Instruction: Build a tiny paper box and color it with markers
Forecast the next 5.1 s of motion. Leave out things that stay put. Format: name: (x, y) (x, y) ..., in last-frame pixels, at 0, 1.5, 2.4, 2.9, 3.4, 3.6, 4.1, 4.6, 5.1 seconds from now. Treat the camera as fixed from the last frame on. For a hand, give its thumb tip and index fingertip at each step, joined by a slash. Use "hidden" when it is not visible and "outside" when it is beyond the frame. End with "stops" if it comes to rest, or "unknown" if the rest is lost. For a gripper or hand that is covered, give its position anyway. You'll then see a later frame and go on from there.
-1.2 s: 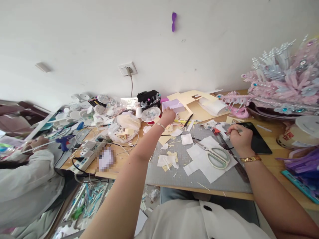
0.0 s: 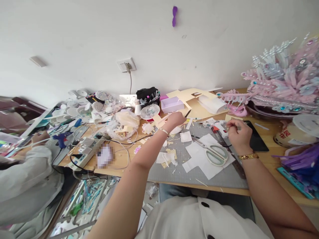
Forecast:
black marker pen: (187, 114) (200, 140) (201, 137) (198, 142) stops
left hand: (184, 120)/(181, 122) (173, 133)/(170, 127) (186, 143)/(183, 132) stops
right hand: (230, 128)/(225, 126) (192, 134)/(189, 132) (189, 135)/(192, 136) (189, 139)/(188, 139) stops

